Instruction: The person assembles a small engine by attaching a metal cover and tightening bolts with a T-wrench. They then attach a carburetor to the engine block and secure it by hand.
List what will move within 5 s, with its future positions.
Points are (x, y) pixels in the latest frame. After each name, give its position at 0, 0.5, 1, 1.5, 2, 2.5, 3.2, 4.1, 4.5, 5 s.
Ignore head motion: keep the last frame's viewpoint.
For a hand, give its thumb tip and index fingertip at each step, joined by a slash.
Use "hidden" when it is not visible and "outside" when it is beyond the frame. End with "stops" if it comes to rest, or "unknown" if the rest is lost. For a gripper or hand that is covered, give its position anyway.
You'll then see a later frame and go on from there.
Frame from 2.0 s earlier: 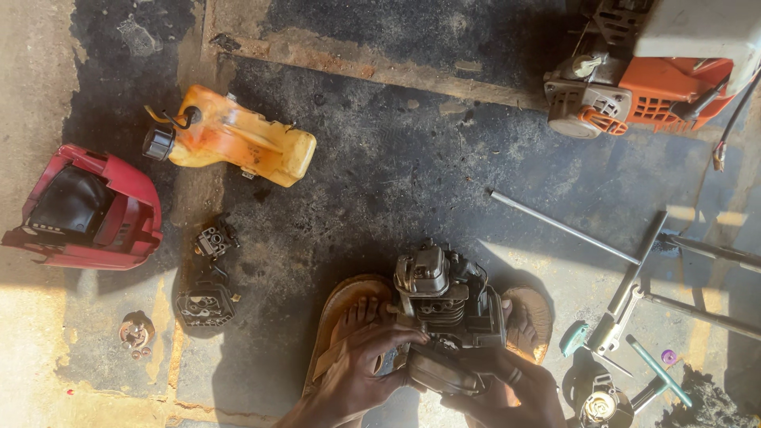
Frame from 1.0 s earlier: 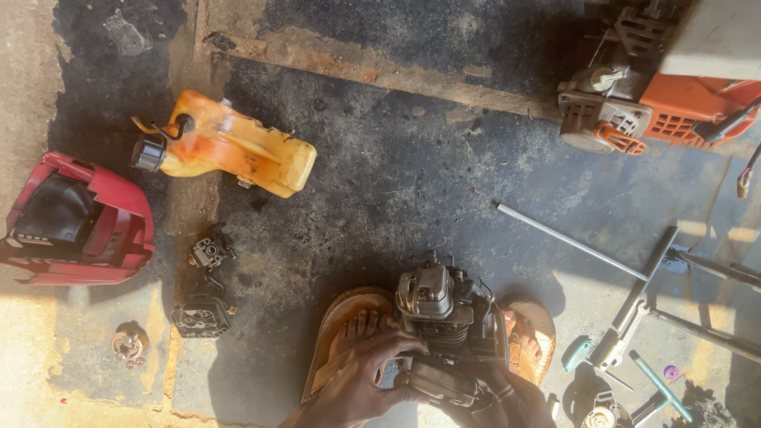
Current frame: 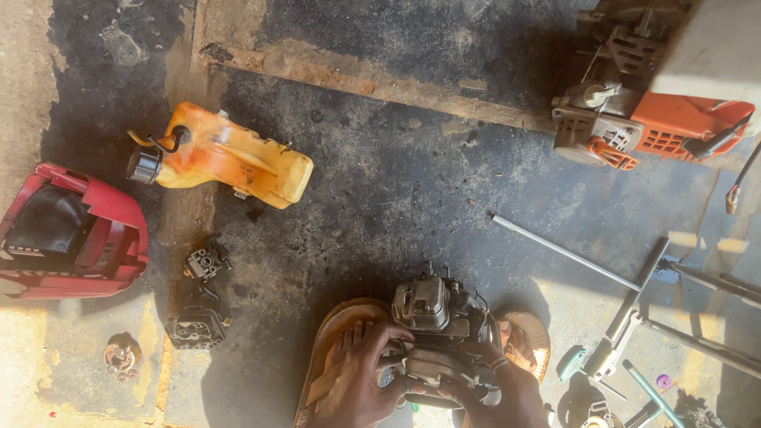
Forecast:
metal engine cover: (438, 372) (439, 373) (435, 371) (433, 363) (433, 360) (430, 363) (423, 358) (428, 362) (421, 360) (422, 354)
left hand: (418, 381)/(407, 341) (422, 382)/(409, 344) (423, 384)/(410, 343) (433, 395)/(429, 361) (439, 398)/(434, 358) (450, 396)/(437, 353) (448, 389)/(425, 349) (446, 381)/(436, 348) (442, 386)/(432, 351) (441, 383)/(432, 343)
right hand: (445, 383)/(458, 341) (448, 381)/(463, 346) (453, 375)/(463, 351) (446, 373)/(451, 353) (447, 384)/(444, 363) (454, 382)/(442, 365) (452, 372)/(442, 356) (449, 377)/(441, 363) (449, 381)/(444, 354) (456, 375)/(441, 356)

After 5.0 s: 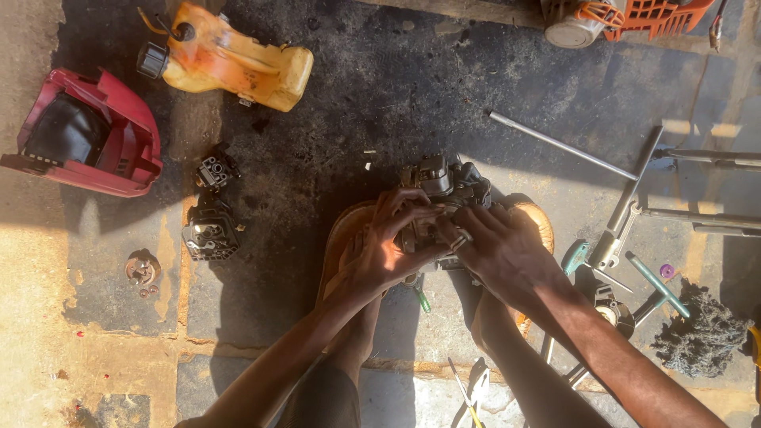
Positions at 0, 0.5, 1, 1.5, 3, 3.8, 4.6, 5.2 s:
left hand: (450, 254)/(439, 213) (446, 247)/(438, 211) (442, 242)/(435, 211) (442, 241)/(435, 214) (436, 228)/(432, 213) (432, 230)/(429, 214) (436, 238)/(436, 214) (435, 236)/(431, 215)
right hand: (464, 249)/(449, 228) (454, 258)/(435, 236) (441, 239)/(428, 231) (449, 249)/(416, 237) (438, 238)/(422, 229) (441, 232)/(425, 228) (437, 237)/(423, 232) (431, 229)/(442, 226)

